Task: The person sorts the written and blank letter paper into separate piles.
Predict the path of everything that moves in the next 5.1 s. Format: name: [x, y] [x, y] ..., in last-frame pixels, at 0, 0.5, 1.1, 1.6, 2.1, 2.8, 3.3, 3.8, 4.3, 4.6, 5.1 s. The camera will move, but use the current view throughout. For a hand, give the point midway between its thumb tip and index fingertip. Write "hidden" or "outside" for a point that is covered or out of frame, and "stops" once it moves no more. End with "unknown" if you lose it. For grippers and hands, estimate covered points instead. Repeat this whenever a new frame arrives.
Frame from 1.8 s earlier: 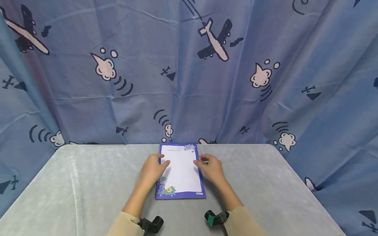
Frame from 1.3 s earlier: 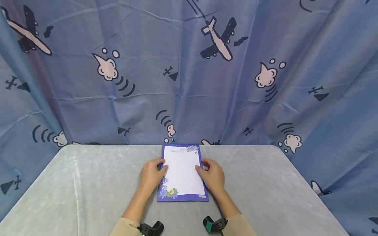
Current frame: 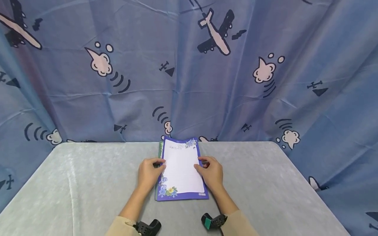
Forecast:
purple-bordered letter paper: [181, 168] [182, 166] [181, 165] [182, 164] [185, 164] [199, 155] [211, 144] [223, 147] [227, 150] [227, 153] [226, 160]
left hand: [171, 163] [171, 162] [171, 160] [171, 159] [171, 156] [183, 146] [197, 135] [207, 137] [211, 145] [212, 148] [214, 156]
right hand: [203, 161] [204, 159] [206, 159] [207, 158] [211, 154] [227, 143] [241, 138] [254, 136] [257, 139] [257, 142] [254, 148]

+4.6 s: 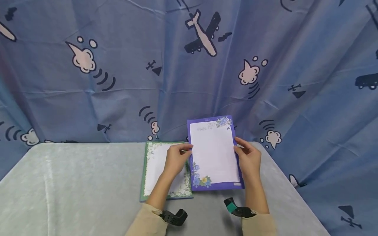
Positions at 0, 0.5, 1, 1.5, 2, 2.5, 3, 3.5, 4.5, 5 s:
purple-bordered letter paper: [213, 153] [212, 159] [211, 165] [210, 167] [209, 168] [209, 168] [209, 167] [213, 167] stops
left hand: [199, 148] [200, 155] [199, 162] [199, 163] [200, 163] [201, 163] [200, 162] [203, 155] [155, 158] [154, 161]
right hand: [242, 142] [240, 147] [236, 156] [233, 159] [232, 160] [232, 159] [231, 158] [225, 149] [203, 149] [195, 154]

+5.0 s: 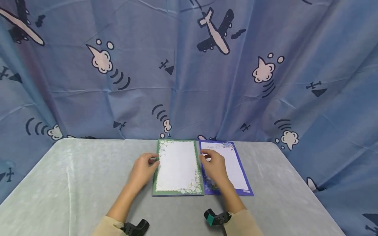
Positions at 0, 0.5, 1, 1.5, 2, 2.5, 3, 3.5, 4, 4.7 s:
green-bordered letter paper: [178, 166] [177, 166] [177, 166] [177, 166] [177, 166] [178, 166] [179, 165] [179, 164] [179, 162] [174, 158]
right hand: [206, 153] [201, 158] [201, 160] [202, 160] [201, 160] [201, 161] [201, 161] [201, 159] [206, 153] [203, 150]

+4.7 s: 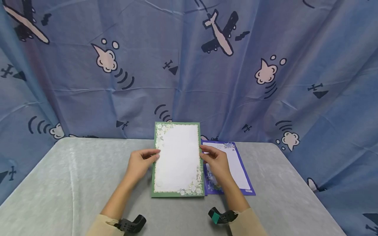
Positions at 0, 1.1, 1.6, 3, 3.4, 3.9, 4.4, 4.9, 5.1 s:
green-bordered letter paper: [178, 158] [153, 150] [137, 150] [134, 165] stops
left hand: [166, 152] [144, 140] [128, 138] [128, 155] [128, 158] stops
right hand: [206, 150] [186, 141] [168, 140] [162, 157] [161, 160] stops

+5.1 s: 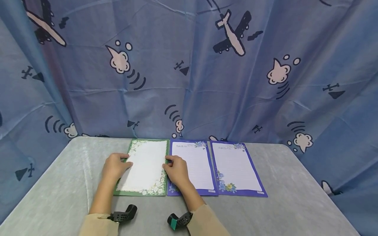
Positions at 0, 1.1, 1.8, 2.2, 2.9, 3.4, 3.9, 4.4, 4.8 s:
purple-bordered letter paper: [191, 166] [191, 166] [191, 166] [192, 168] [193, 167] [194, 164] [194, 163] [197, 164] [208, 160]
left hand: [137, 159] [156, 153] [178, 163] [180, 164] [180, 166] [180, 163] [180, 160] [182, 157] [188, 153]
right hand: [171, 160] [186, 155] [217, 159] [216, 161] [215, 162] [215, 159] [217, 157] [220, 156] [228, 151]

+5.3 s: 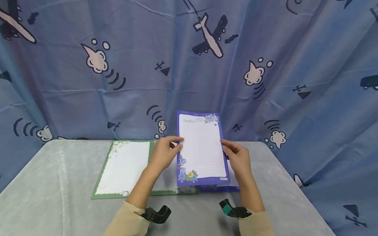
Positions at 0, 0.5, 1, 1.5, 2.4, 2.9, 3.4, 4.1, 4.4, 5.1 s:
purple-bordered letter paper: [201, 148] [219, 147] [220, 151] [218, 159] [215, 166] stops
left hand: [189, 142] [207, 144] [208, 151] [206, 158] [206, 167] [206, 166] [207, 165] [206, 163] [208, 159] [179, 155]
right hand: [229, 143] [246, 141] [249, 144] [244, 151] [238, 161] [237, 161] [236, 161] [235, 162] [228, 157] [207, 154]

